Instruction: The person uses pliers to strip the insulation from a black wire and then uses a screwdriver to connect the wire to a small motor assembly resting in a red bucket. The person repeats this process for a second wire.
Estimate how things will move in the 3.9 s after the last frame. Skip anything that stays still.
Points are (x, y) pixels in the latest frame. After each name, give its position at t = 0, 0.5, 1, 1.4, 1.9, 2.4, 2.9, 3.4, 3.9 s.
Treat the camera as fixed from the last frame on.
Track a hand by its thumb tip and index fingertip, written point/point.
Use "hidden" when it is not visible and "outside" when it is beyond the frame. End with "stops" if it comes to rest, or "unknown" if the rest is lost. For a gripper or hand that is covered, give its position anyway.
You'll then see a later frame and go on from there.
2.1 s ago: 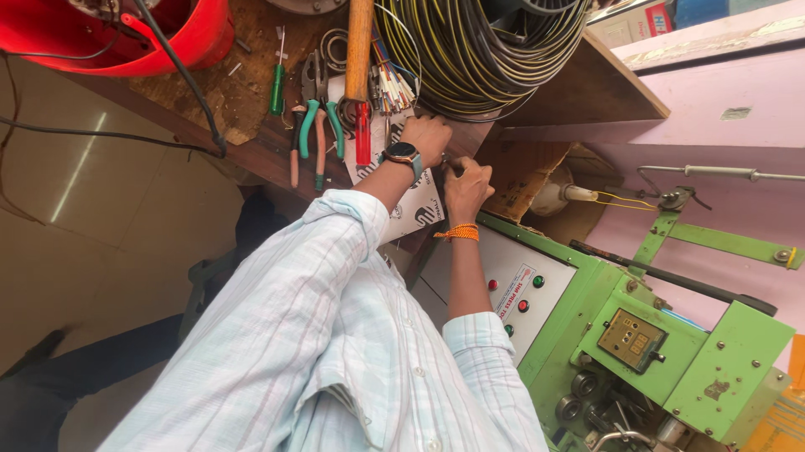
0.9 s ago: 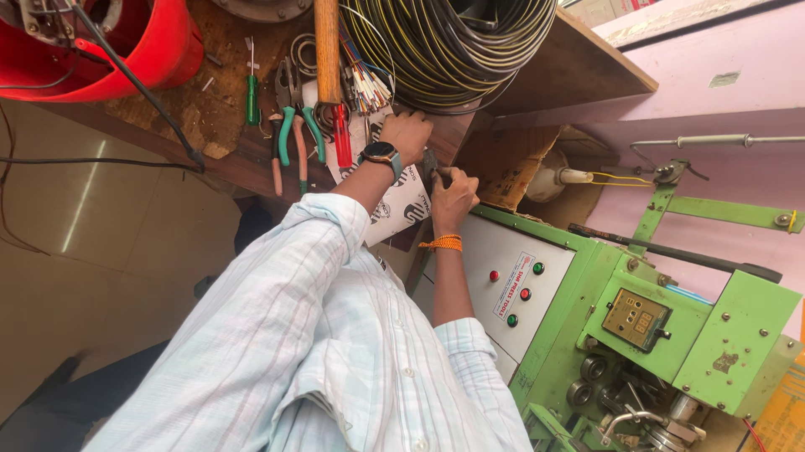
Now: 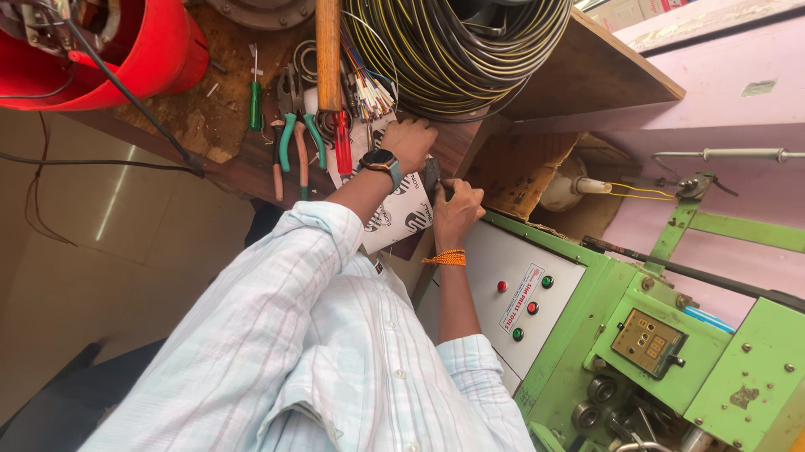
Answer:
small carbon brush with spring and brass terminal: (441, 185) (447, 188) (442, 208) (430, 206) (426, 195) (427, 195) (450, 189) (445, 189) (440, 175)
left hand: (420, 151)/(426, 140) (420, 149)/(427, 139) (419, 185)/(440, 174) (425, 200)/(438, 190) (418, 195)/(416, 189) (426, 195)/(418, 196) (440, 166)/(451, 165) (428, 167)/(438, 166) (428, 166)/(445, 160)
right hand: (438, 178)/(442, 177) (442, 186)/(447, 184) (451, 197)/(443, 196) (442, 196)/(430, 193) (435, 196)/(428, 195) (432, 201)/(431, 198) (446, 189)/(452, 188) (437, 186)/(445, 187) (436, 184)/(443, 188)

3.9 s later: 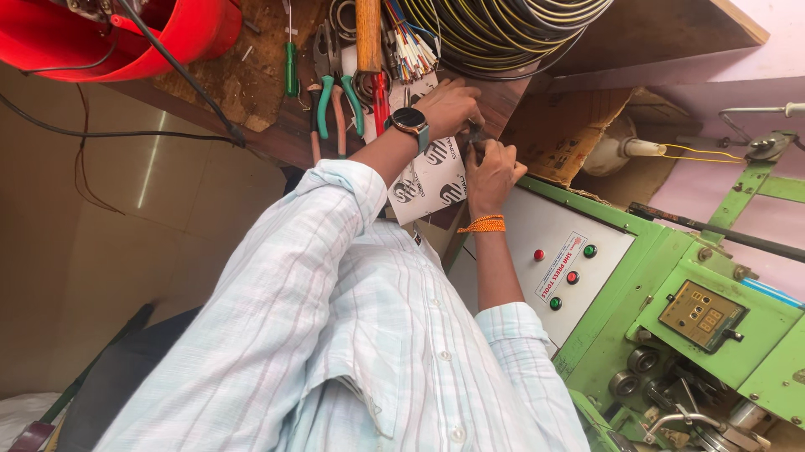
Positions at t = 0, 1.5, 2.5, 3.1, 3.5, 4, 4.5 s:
small carbon brush with spring and brass terminal: (477, 146) (481, 165) (479, 165) (476, 156) (478, 160) (482, 159) (500, 170)
left hand: (464, 137)/(482, 129) (466, 135)/(486, 130) (463, 135)/(482, 128) (466, 133)/(486, 128) (461, 127)/(481, 121) (464, 127)/(486, 122) (483, 134)/(493, 115)
right hand: (473, 156)/(480, 160) (472, 161)/(481, 165) (472, 165)/(482, 171) (470, 163)/(481, 168) (474, 164)/(483, 168) (471, 157)/(482, 162) (516, 159)/(503, 164)

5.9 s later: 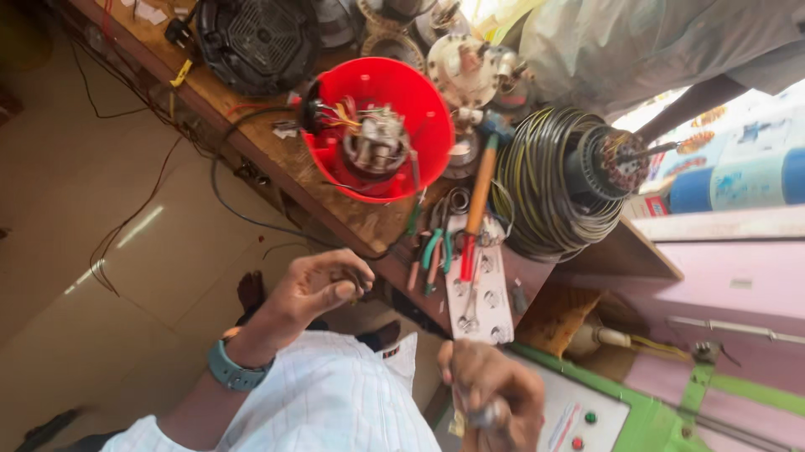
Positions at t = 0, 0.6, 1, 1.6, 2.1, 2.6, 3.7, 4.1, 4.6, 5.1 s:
small carbon brush with spring and brass terminal: (468, 412) (323, 211) (294, 173) (304, 128) (336, 140) (342, 147) (345, 158) (347, 159) (347, 150) (341, 134)
left hand: (354, 280)/(370, 269) (236, 178)/(260, 174) (288, 166)/(298, 159) (257, 113)/(275, 105) (193, 3)/(223, 60) outside/(211, 53) (191, 34)/(227, 94) (191, 41)/(227, 99) (195, 49)/(227, 104) (183, 37)/(216, 94)
right hand: (503, 401)/(477, 394) (329, 205)/(329, 202) (298, 175)/(308, 171) (307, 139)/(318, 135) (332, 145)/(339, 148) (336, 151)/(345, 157) (334, 163)/(349, 168) (337, 162)/(350, 168) (337, 152)/(350, 157) (338, 135)/(356, 143)

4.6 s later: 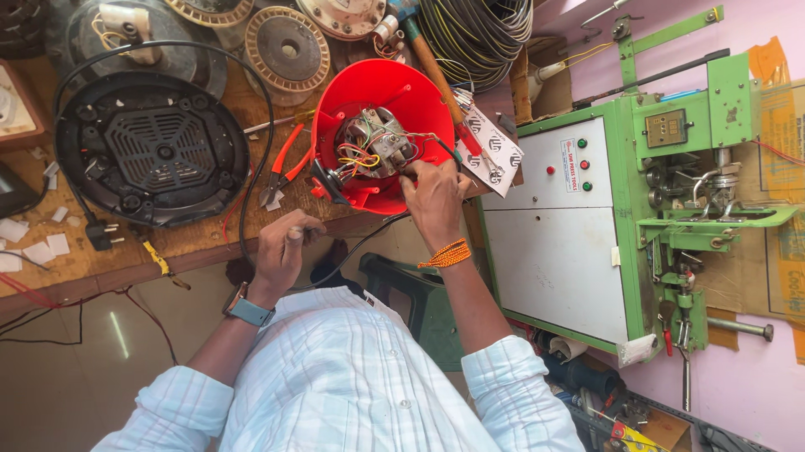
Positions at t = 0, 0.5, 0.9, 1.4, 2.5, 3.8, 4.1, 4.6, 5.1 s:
green-handled screwdriver: (402, 156) (402, 156) (402, 156) (402, 156) (402, 156) (402, 156) (402, 156) (402, 156) (397, 124)
left hand: (296, 227)/(319, 232) (282, 229)/(307, 234) (281, 227)/(307, 234) (277, 230)/(306, 234) (273, 225)/(306, 230) (257, 211)/(295, 220) (217, 187)/(264, 191) (68, 221)/(151, 209) (259, 235)/(284, 219)
right hand: (401, 180)/(408, 174) (399, 171)/(415, 163) (403, 183)/(413, 175) (400, 174)/(408, 169) (406, 178)/(413, 176) (474, 207)/(471, 207) (470, 236)/(464, 235) (454, 179)/(452, 178) (414, 128)/(415, 114)

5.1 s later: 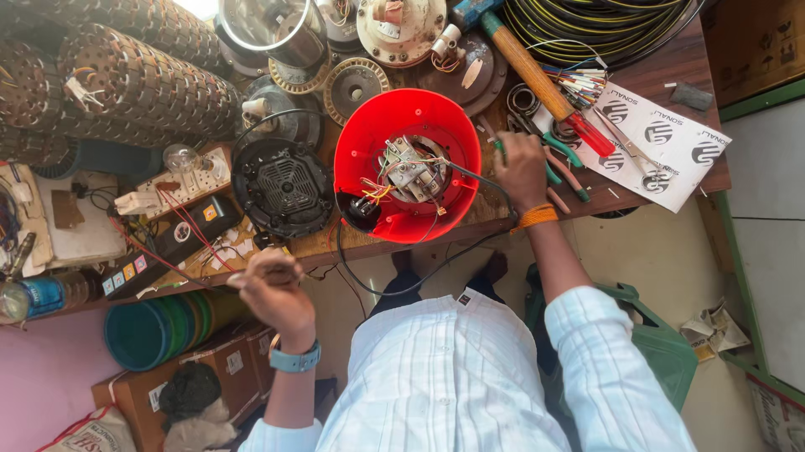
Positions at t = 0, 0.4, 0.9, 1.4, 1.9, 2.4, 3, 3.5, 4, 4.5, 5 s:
green-handled screwdriver: (496, 142) (485, 266) (456, 255) (449, 248) (443, 251) (423, 252) (425, 252) (420, 245) (423, 247) (422, 244) (415, 243)
left hand: (229, 284)/(286, 264) (312, 199)/(336, 215) (345, 208)/(352, 218) (340, 202)/(350, 215) (345, 202)/(349, 215) (349, 204)/(351, 216) (350, 212)/(346, 221) (351, 211)/(347, 221) (352, 212)/(347, 223) (323, 227)/(348, 227) (317, 228)/(343, 230)
right hand: (498, 148)/(500, 132) (487, 274)/(502, 254) (456, 256)/(467, 252) (448, 247)/(459, 244) (445, 259)/(454, 239) (430, 265)/(439, 240) (433, 269)/(441, 246) (420, 251)/(431, 241) (423, 251)/(433, 243) (422, 249)/(432, 244) (413, 247)/(425, 242)

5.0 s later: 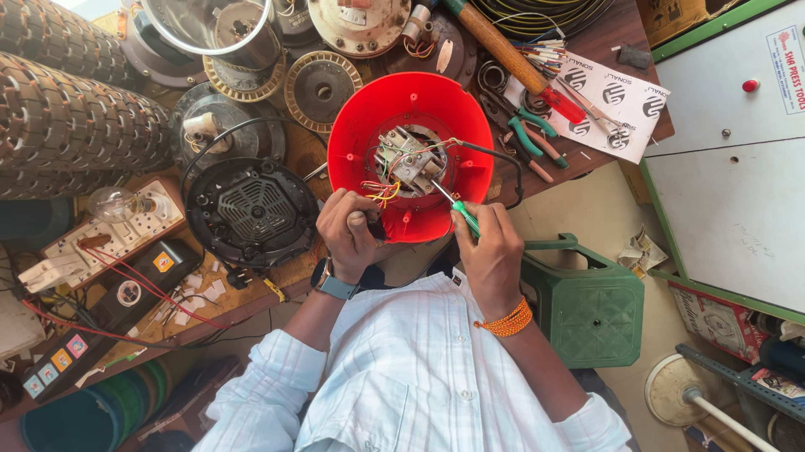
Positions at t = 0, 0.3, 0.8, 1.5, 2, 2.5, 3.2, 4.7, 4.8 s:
green-handled screwdriver: (459, 207) (480, 214) (556, 193) (585, 250) (604, 233) (616, 245) (611, 251) (597, 250) (579, 253)
left hand: (361, 211)/(373, 212) (366, 212)/(375, 213) (425, 201)/(425, 148) (455, 182)/(461, 133) (455, 180)/(466, 169) (451, 185)/(466, 176) (451, 173)/(463, 160) (452, 182)/(469, 164) (452, 186)/(470, 152)
right hand: (455, 212)/(466, 204) (484, 219)/(491, 209) (548, 212)/(559, 182) (595, 255)/(584, 244) (613, 235)/(602, 227) (624, 247)/(613, 241) (620, 251)/(609, 249) (582, 247)/(576, 238) (566, 245)/(563, 239)

